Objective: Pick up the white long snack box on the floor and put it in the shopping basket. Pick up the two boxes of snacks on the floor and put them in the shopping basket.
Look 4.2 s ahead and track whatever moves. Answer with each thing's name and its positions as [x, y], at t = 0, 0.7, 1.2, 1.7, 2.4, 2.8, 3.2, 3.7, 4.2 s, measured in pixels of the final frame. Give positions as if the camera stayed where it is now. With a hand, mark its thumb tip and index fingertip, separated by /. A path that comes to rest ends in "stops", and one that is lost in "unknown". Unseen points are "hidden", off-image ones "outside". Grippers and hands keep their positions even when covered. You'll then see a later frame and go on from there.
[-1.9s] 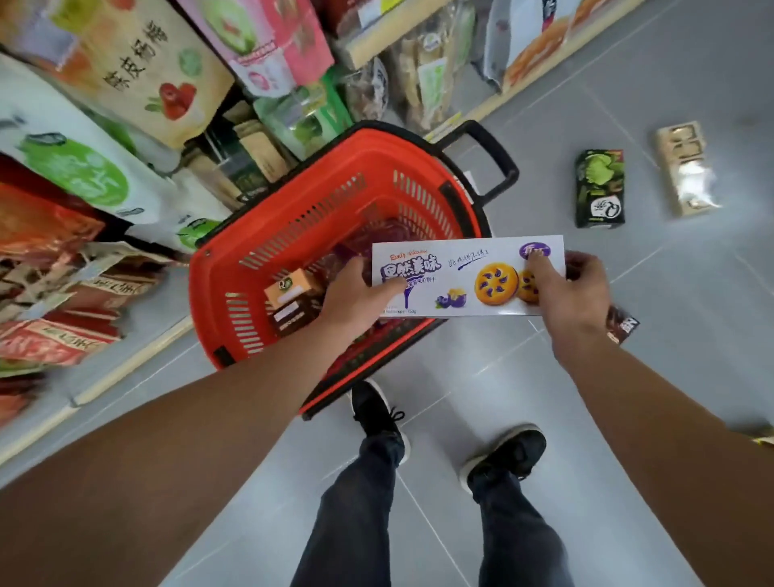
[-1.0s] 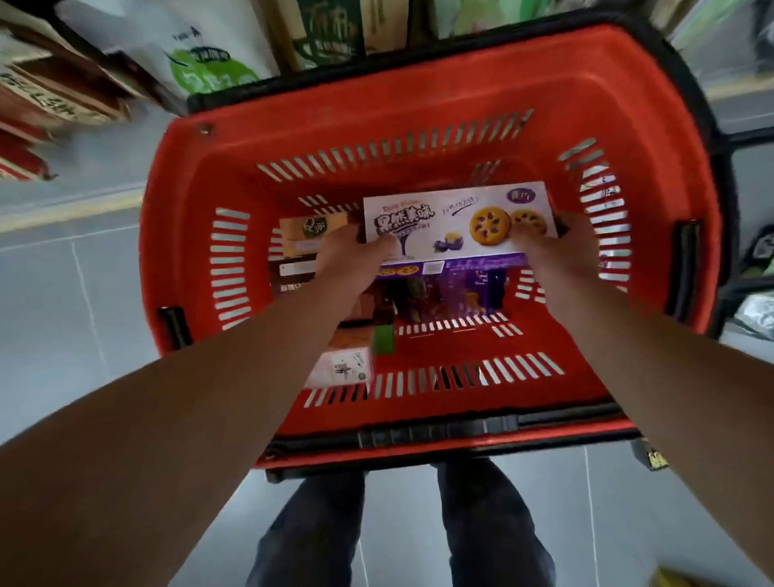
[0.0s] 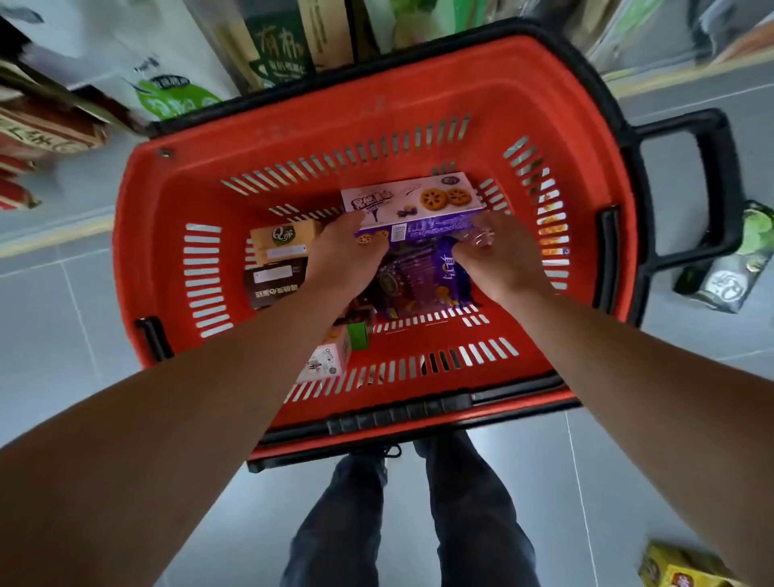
brown chocolate box: [651, 421] [651, 421] [651, 421] [651, 421] [658, 414] [652, 421] outside outside outside
left hand: [380, 234]/[365, 213] [641, 429]/[624, 375] outside outside [667, 400]/[653, 382] [661, 422]/[653, 408] outside outside outside
right hand: [457, 248]/[463, 233] [711, 520]/[738, 491] outside outside [670, 440]/[674, 445] [658, 439]/[655, 445] outside/[749, 572] outside outside

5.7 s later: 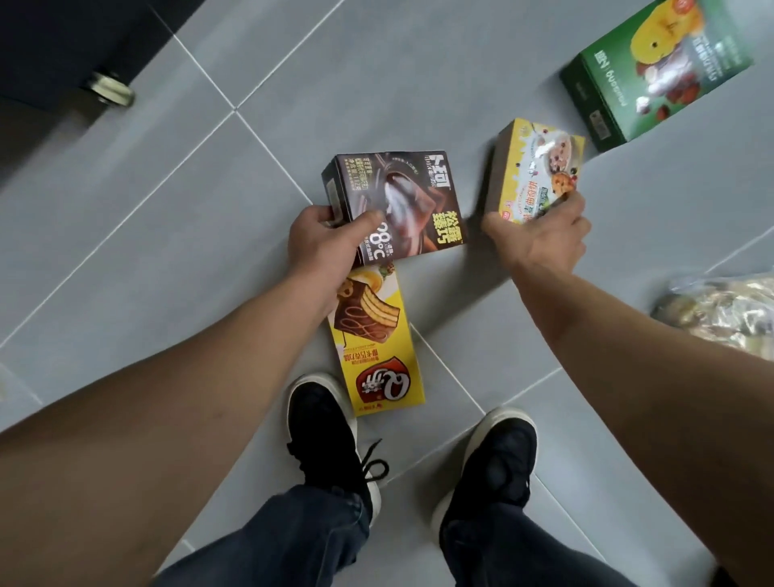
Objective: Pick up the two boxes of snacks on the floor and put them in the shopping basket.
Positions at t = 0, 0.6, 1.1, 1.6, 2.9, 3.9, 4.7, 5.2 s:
brown chocolate box: [397, 207] outside hidden hidden outside outside outside outside
small yellow and white snack box: [536, 173] [616, 443] hidden hidden outside outside outside outside
left hand: [380, 214]/[353, 217] outside unknown
right hand: [490, 213]/[571, 196] outside unknown

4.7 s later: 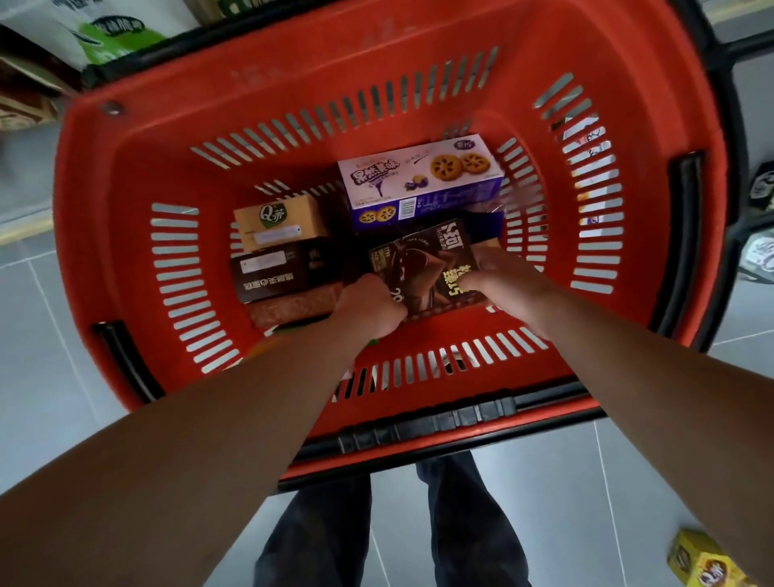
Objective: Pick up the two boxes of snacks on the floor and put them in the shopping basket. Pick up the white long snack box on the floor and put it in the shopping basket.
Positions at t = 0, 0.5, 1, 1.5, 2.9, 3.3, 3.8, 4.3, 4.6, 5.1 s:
white and red long cookie box: [577, 169] [577, 169] [577, 169] [577, 169] [574, 176] [548, 161] [576, 205] [594, 198] [630, 241] outside
left hand: [405, 304]/[393, 295] [452, 298]/[440, 284] outside outside [642, 240]/[604, 225] [604, 226]/[556, 197] [579, 228]/[545, 224] [596, 226]/[573, 227] [650, 267]/[629, 268] outside
right hand: [452, 280]/[447, 271] [534, 329]/[546, 300] outside outside [666, 219]/[658, 197] [639, 185]/[637, 166] [649, 201]/[648, 200] [669, 191]/[664, 185] [722, 229]/[715, 224] outside

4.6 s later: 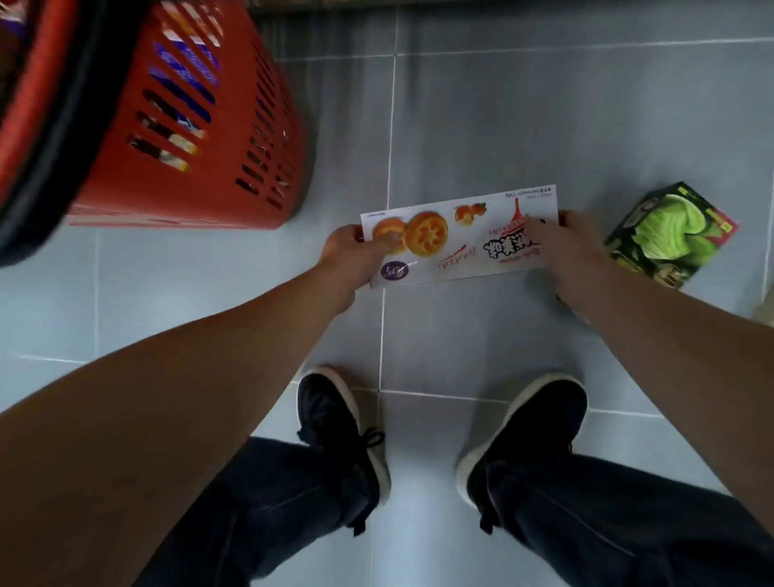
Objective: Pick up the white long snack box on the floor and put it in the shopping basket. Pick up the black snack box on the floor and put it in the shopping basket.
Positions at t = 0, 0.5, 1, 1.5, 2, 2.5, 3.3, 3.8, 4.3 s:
white and red long cookie box: [461, 236] [555, 319] outside outside [47, 127] [113, 139] [84, 78] [84, 78] hidden
left hand: [405, 236]/[395, 237] [319, 359]/[299, 286] unknown
right hand: [520, 219]/[520, 215] outside unknown

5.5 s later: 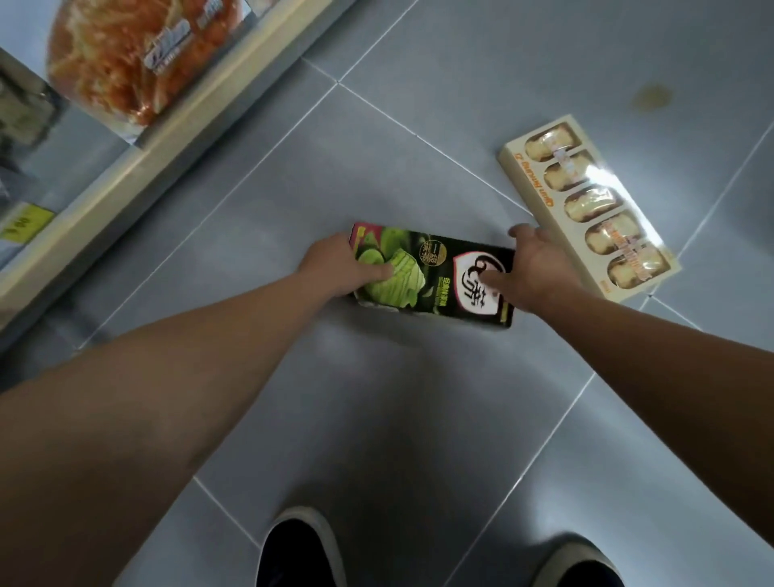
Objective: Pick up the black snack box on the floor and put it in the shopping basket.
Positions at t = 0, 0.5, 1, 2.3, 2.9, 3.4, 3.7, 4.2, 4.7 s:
black and green snack box: [432, 275] [438, 271] [413, 284] hidden hidden hidden hidden hidden hidden
left hand: [393, 271]/[365, 253] [382, 270]/[375, 259] [318, 288]/[301, 270] unknown
right hand: [483, 275]/[512, 232] [478, 267]/[507, 264] [504, 261]/[537, 267] unknown

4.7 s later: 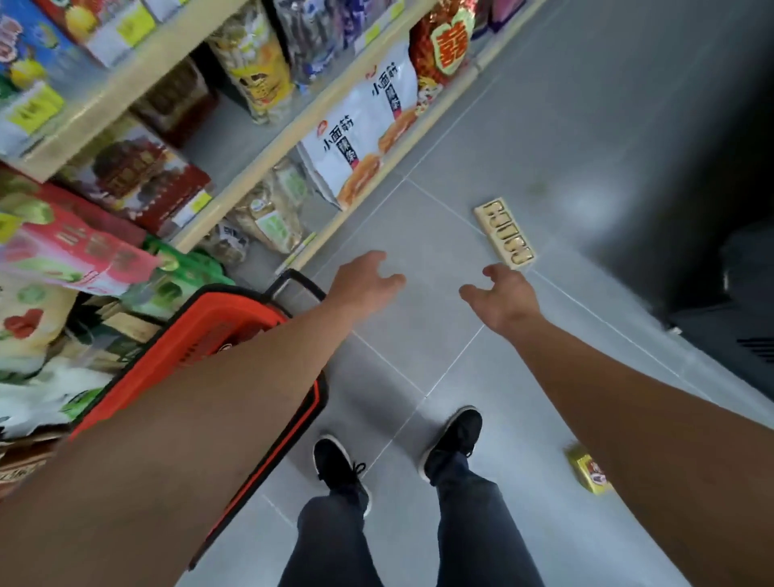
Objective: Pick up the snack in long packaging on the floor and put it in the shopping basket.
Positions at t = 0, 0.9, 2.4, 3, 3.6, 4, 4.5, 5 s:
long beige pastry package with five windows: [505, 234] [505, 234] [507, 234] [511, 233] [513, 217] [504, 190] [421, 191] [273, 312]
left hand: [403, 274]/[383, 254] [527, 152]/[516, 144] [484, 218]/[480, 217] [487, 220]/[484, 215] [480, 210]/[460, 203] [461, 191]/[459, 187] [384, 211]/[377, 208] [240, 352]/[235, 354]
right hand: [463, 282]/[484, 268] [569, 171]/[583, 175] [527, 240]/[534, 250] [530, 241]/[540, 244] [543, 222]/[560, 222] [543, 191]/[560, 186] [456, 175]/[469, 166] [299, 280]/[314, 261]

